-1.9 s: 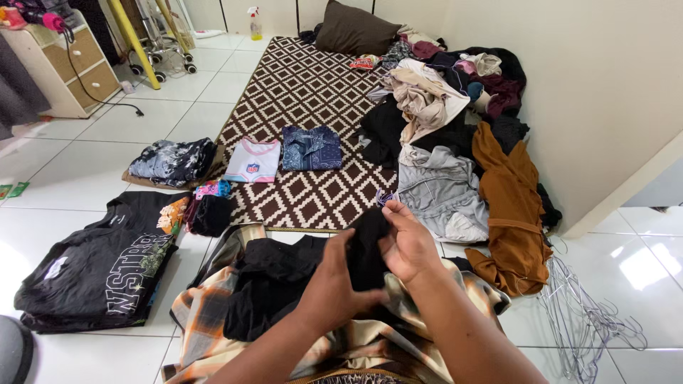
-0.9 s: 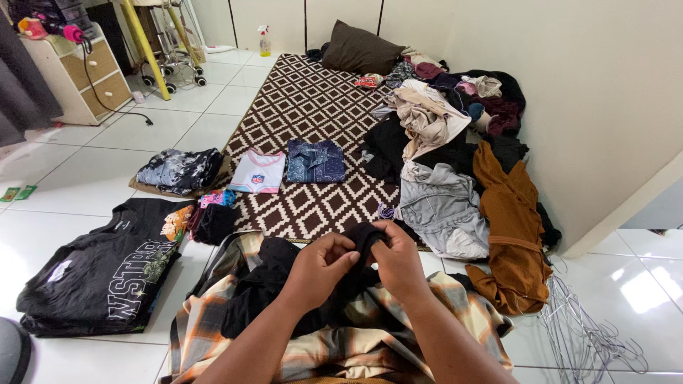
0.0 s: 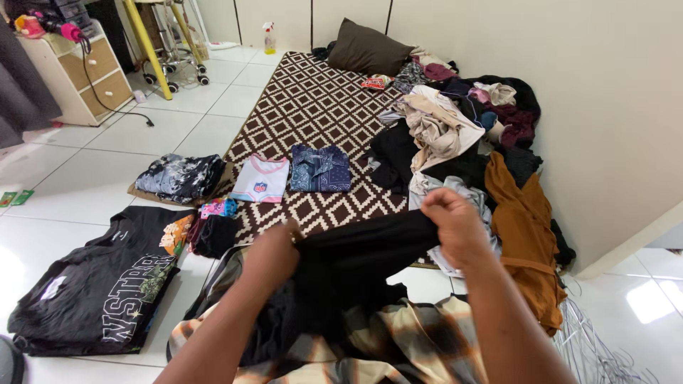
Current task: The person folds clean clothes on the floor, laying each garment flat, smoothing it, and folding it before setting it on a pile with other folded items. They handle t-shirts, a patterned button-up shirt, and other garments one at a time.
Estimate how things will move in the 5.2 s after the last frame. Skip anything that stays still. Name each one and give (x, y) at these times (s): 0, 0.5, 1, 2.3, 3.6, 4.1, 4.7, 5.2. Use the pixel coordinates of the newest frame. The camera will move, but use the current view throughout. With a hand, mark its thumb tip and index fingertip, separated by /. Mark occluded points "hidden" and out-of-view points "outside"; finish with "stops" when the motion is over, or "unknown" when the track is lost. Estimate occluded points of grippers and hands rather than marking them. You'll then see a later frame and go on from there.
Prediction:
black t-shirt with white ABSLT print: (336, 272) (331, 300) (364, 246) (342, 298) (337, 249) (341, 241) stops
left hand: (294, 248)/(297, 235) (366, 242)/(360, 249) (364, 322)/(360, 305) (320, 266)/(327, 252) (277, 258)/(284, 255) (272, 277)/(265, 267) (268, 269)/(266, 255) (282, 288)/(276, 273)
right hand: (426, 204)/(430, 203) (341, 248)/(335, 249) (344, 212)/(339, 212) (416, 193)/(409, 193) (387, 267)/(384, 272) (418, 256)/(419, 251) (417, 250)/(411, 245) (412, 261)/(409, 257)

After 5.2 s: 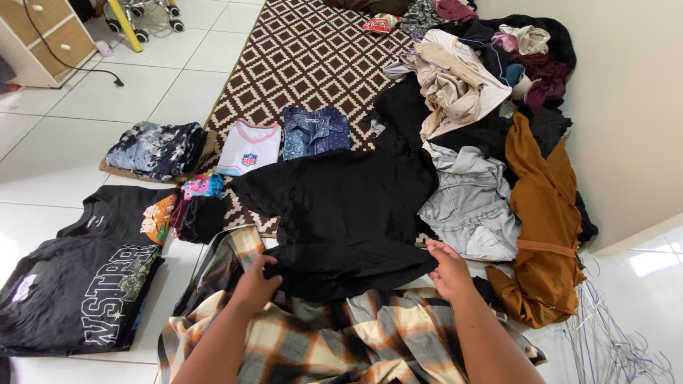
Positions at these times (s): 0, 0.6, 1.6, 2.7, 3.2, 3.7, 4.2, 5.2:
black t-shirt with white ABSLT print: (347, 219) (351, 217) (353, 220) (354, 205) (367, 244) (386, 214) (460, 161) (343, 288)
left hand: (281, 280)/(274, 260) (277, 271)/(265, 243) (286, 271)/(292, 256) (207, 229)/(222, 213) (323, 297)/(324, 285) (315, 234)/(318, 223) (191, 145)/(198, 130) (206, 274)/(227, 296)
right hand: (431, 248)/(427, 243) (450, 243)/(451, 241) (431, 248)/(429, 241) (560, 210)/(543, 207) (356, 327)/(360, 281) (394, 203)/(391, 196) (654, 26)/(641, 40) (492, 285)/(479, 293)

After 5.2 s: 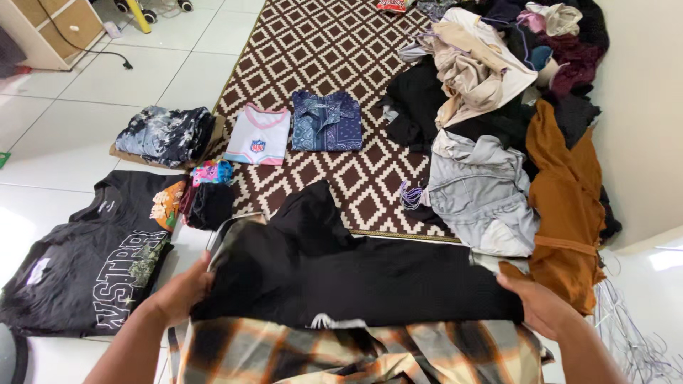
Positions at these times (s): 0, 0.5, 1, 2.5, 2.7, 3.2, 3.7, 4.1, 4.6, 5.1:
black t-shirt with white ABSLT print: (352, 279) (351, 269) (352, 112) (319, 206) (313, 199) (320, 206) (322, 189) (341, 105) (324, 169) (316, 208)
left hand: (216, 262)/(236, 284) (214, 283)/(205, 293) (139, 49)/(142, 40) (208, 249)/(201, 242) (199, 227)/(194, 224) (213, 229)/(205, 225) (206, 197)/(204, 193) (162, 45)/(147, 42) (186, 188)/(193, 183) (195, 256)/(201, 250)
right hand: (504, 280)/(490, 287) (504, 257)/(504, 261) (536, 62)/(544, 58) (423, 241)/(429, 239) (428, 233)/(429, 231) (430, 245)/(437, 241) (443, 204)/(440, 208) (506, 65)/(503, 67) (453, 203)/(459, 198) (424, 254)/(421, 244)

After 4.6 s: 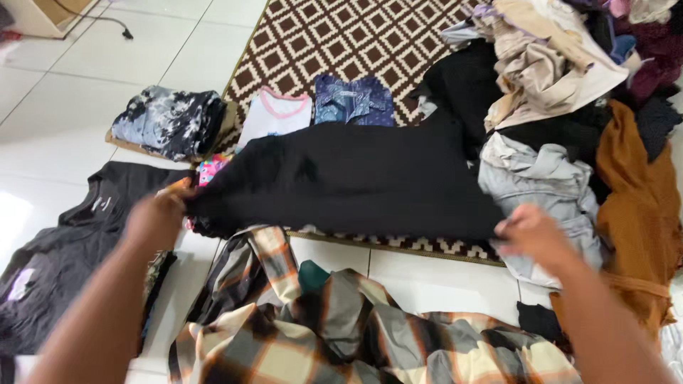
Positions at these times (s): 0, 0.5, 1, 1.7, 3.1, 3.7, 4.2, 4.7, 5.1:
black t-shirt with white ABSLT print: (347, 183) (333, 221) (337, 225) (335, 214) (333, 236) (340, 238) (338, 238) (339, 240) (334, 232)
left hand: (181, 203)/(191, 195) (195, 274)/(202, 266) (228, 210)/(221, 214) (240, 146)/(235, 141) (220, 205)/(215, 194) (257, 254)/(256, 213) (263, 271)/(248, 254) (244, 232)/(238, 228) (226, 205)/(241, 190)
right hand: (503, 235)/(512, 228) (457, 283)/(453, 270) (438, 220)/(446, 223) (435, 159)/(437, 152) (300, 202)/(317, 191) (299, 253)/(286, 246) (307, 255)/(289, 256) (301, 223)/(302, 210) (362, 203)/(360, 194)

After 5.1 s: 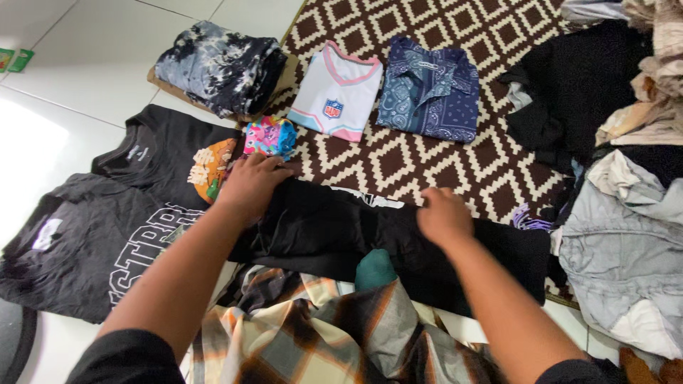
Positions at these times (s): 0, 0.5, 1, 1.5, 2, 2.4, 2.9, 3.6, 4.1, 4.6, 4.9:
black t-shirt with white ABSLT print: (384, 237) (383, 235) (364, 236) (354, 228) (331, 221) (338, 223) (421, 232) (384, 213) (377, 220) (375, 211) (338, 216)
left hand: (269, 186)/(289, 171) (252, 161)/(258, 156) (404, 236)/(407, 221) (448, 263)/(446, 243) (409, 234)/(383, 213) (417, 243)/(417, 220) (442, 259)/(438, 223) (367, 188)/(377, 205) (356, 231)/(342, 194) (364, 213)/(357, 202) (307, 186)/(335, 172)
right hand: (424, 210)/(422, 198) (478, 211)/(479, 206) (527, 279)/(547, 287) (523, 266)/(533, 262) (444, 256)/(452, 249) (457, 243)/(468, 247) (552, 236)/(572, 233) (408, 221)/(422, 223) (400, 238)/(413, 209) (400, 222)/(405, 215) (329, 331)/(334, 290)

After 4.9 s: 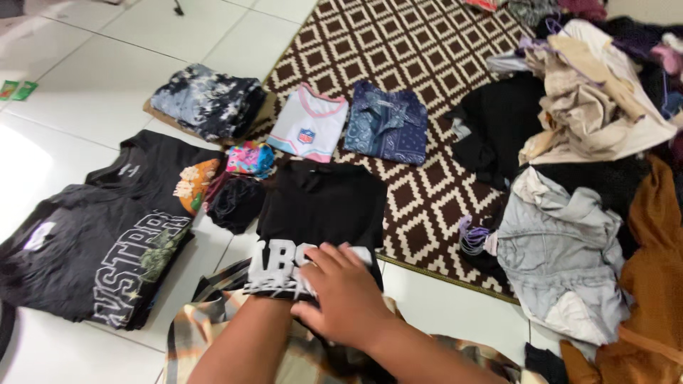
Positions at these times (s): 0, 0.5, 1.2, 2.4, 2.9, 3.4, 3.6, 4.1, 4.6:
black t-shirt with white ABSLT print: (320, 229) (325, 220) (229, 150) (192, 159) (186, 160) stops
light grey shorts: (563, 254) (563, 254) (563, 254) (563, 254) (563, 254) (563, 254) (581, 263) (583, 260) (458, 269)
left hand: (293, 187)/(317, 179) (249, 186)/(284, 165) (77, 136)/(127, 100) (207, 181)/(170, 144) (285, 195)/(268, 157) (482, 285)/(480, 240) (512, 304)/(509, 261) (521, 265)/(499, 249) (417, 277)/(408, 266)
right hand: (306, 295)/(312, 260) (352, 255)/(346, 250) (256, 164)/(261, 149) (207, 192)/(215, 157) (303, 198)/(322, 164) (504, 274)/(533, 254) (530, 284)/(539, 272) (535, 284)/(534, 271) (447, 303)/(451, 278)

